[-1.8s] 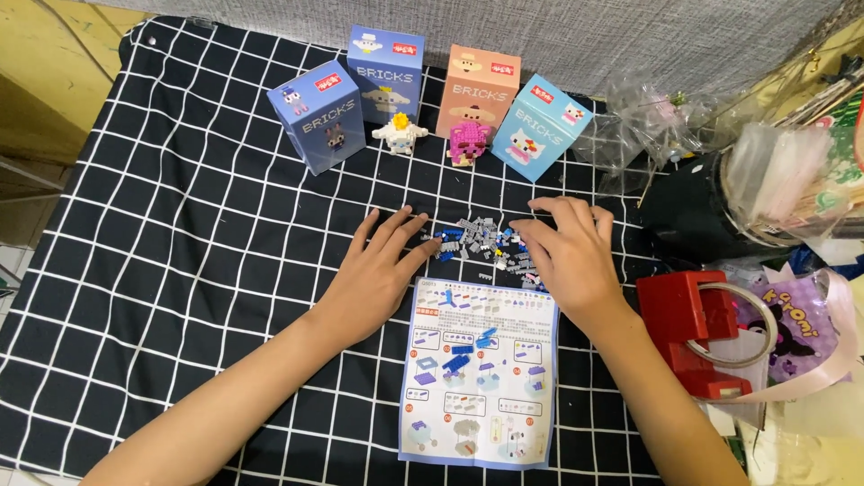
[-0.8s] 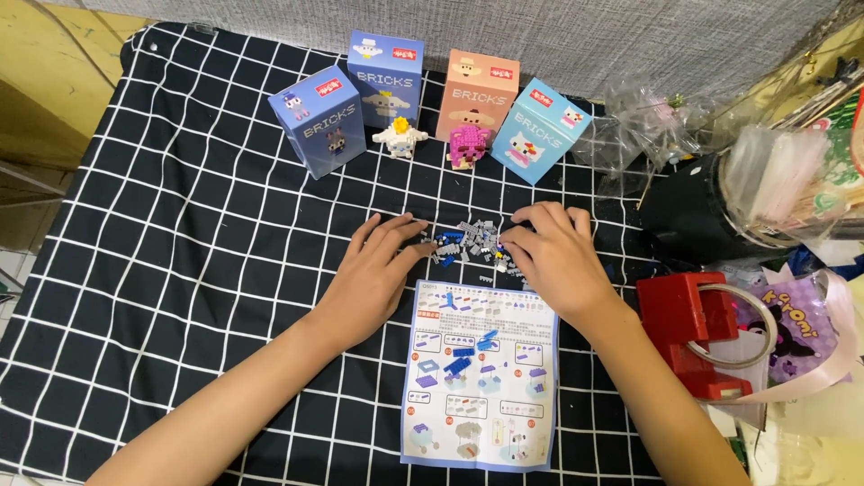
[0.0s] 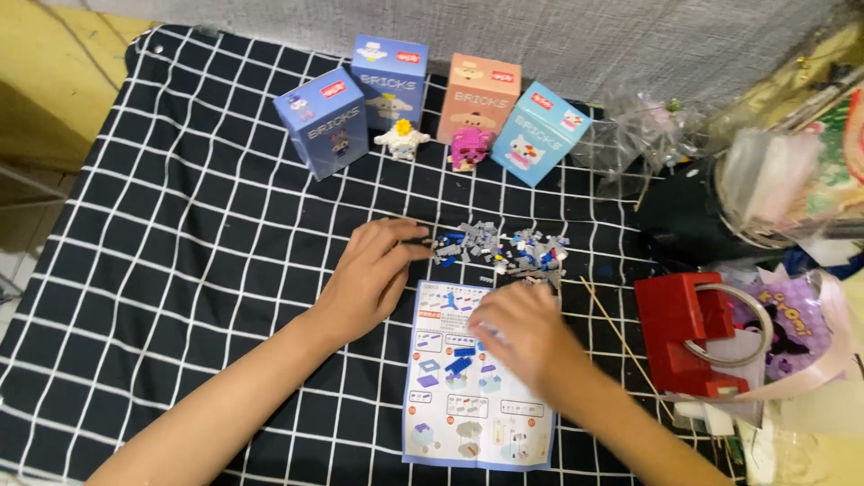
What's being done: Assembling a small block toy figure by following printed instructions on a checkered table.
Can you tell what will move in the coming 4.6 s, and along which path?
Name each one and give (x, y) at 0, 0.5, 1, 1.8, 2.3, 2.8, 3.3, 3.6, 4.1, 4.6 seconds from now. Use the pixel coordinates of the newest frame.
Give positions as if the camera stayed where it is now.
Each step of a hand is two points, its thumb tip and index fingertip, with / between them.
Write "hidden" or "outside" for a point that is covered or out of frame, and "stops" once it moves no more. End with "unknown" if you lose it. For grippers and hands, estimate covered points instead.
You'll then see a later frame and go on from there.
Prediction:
left hand: (403, 261)/(430, 256) (424, 284)/(444, 281) (426, 290)/(443, 284) (421, 272)/(445, 249) (420, 273)/(445, 252) (419, 276)/(442, 254) (452, 389)/(447, 359) (441, 389)/(446, 363) (406, 332)/(416, 323) (442, 387)/(440, 380)
right hand: (473, 337)/(468, 327) (555, 254)/(555, 253) (532, 252)/(516, 249) (584, 258)/(564, 247) (577, 246)/(562, 246) (567, 249)/(568, 248) (535, 288)/(536, 291) (494, 383)/(490, 371) (472, 379)/(441, 360) (466, 385)/(456, 374)

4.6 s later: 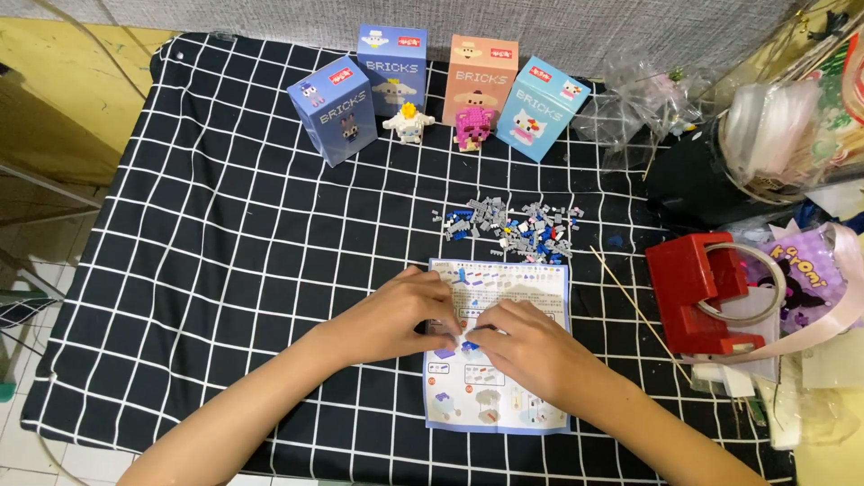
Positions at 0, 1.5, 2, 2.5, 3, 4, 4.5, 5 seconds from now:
dark blue brick base: (468, 346) (476, 340) (475, 333) stops
tiny light blue brick: hidden hidden hidden hidden (501, 336) (489, 323) (488, 322) (498, 334)
left hand: (457, 353)/(455, 346) (468, 357)/(463, 349) (477, 348)/(470, 327) (473, 345)/(473, 323) (473, 343)/(476, 331) stops
right hand: (480, 353)/(470, 343) (486, 352)/(481, 335) (485, 347)/(475, 325) (499, 340)/(495, 330) (517, 349)/(508, 342) (498, 337)/(490, 330) (499, 337)/(492, 329) (511, 355)/(499, 343)

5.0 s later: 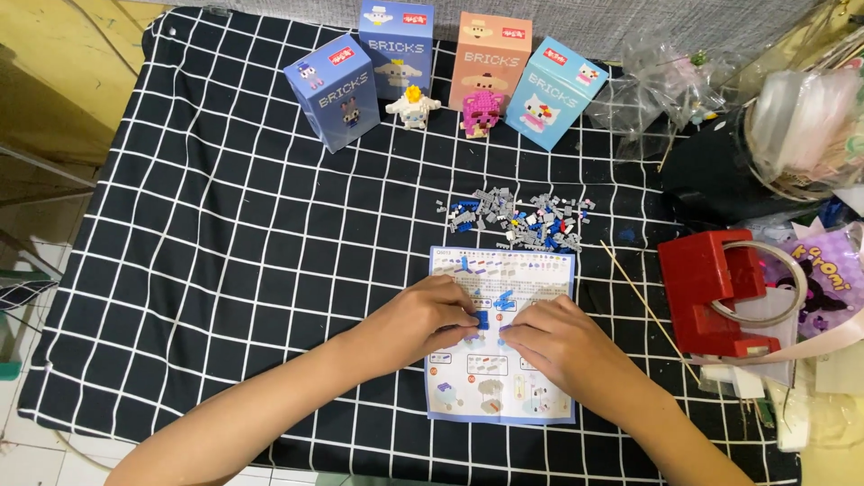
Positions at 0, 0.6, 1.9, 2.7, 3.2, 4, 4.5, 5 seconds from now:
tiny light blue brick: (502, 329) (500, 329) hidden (488, 319) (508, 331) (488, 323) stops
left hand: (474, 338)/(479, 326) (475, 336)/(485, 316) (471, 334)/(479, 299) stops
right hand: (515, 351)/(503, 339) (513, 348)/(501, 335) (493, 336)/(496, 337) (495, 335)/(493, 326) (510, 332)/(512, 315) (497, 331)/(484, 324) stops

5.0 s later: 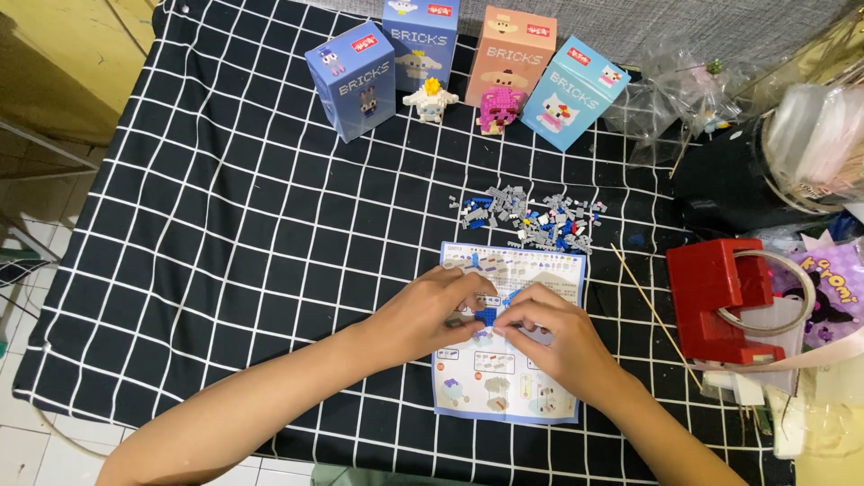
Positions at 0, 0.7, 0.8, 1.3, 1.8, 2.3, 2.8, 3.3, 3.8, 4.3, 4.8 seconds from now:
left hand: (479, 327)/(493, 294) (481, 331)/(491, 298) (481, 331)/(491, 298) (481, 330)/(491, 299) (481, 331)/(491, 300) (483, 330)/(482, 326) (482, 331)/(479, 328) (479, 328)/(472, 329) (479, 327)/(481, 325) (480, 326)/(488, 312) (476, 326)/(487, 311)
right hand: (506, 330)/(497, 326) (504, 344)/(497, 327) (507, 345)/(494, 327) (504, 331)/(495, 333) (507, 341)/(492, 327) (506, 335)/(499, 325) (507, 322)/(507, 337) (530, 338)/(505, 353) (511, 292)/(504, 292) (501, 326)/(499, 327) (505, 325)/(498, 333)

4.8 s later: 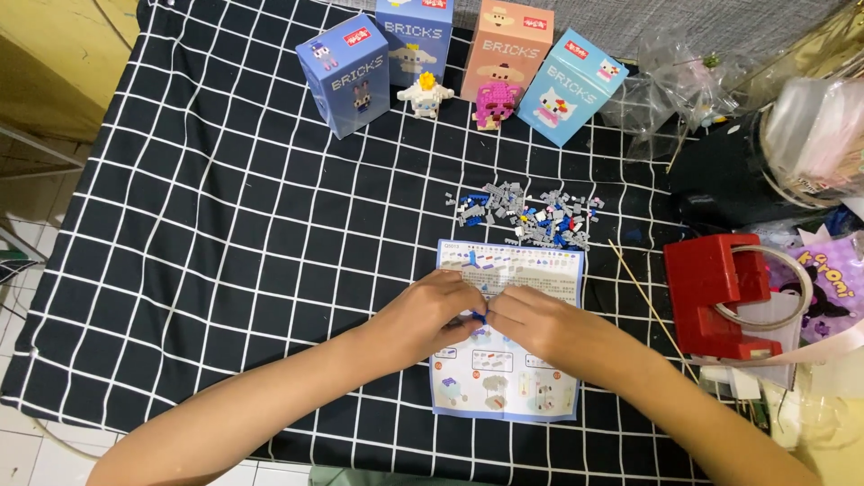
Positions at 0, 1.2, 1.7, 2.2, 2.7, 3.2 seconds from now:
right hand: (503, 324)/(496, 332) (524, 308)/(519, 306) (546, 347)/(512, 328) (533, 340)/(504, 327) (504, 307)/(496, 317) (501, 322)/(502, 330)

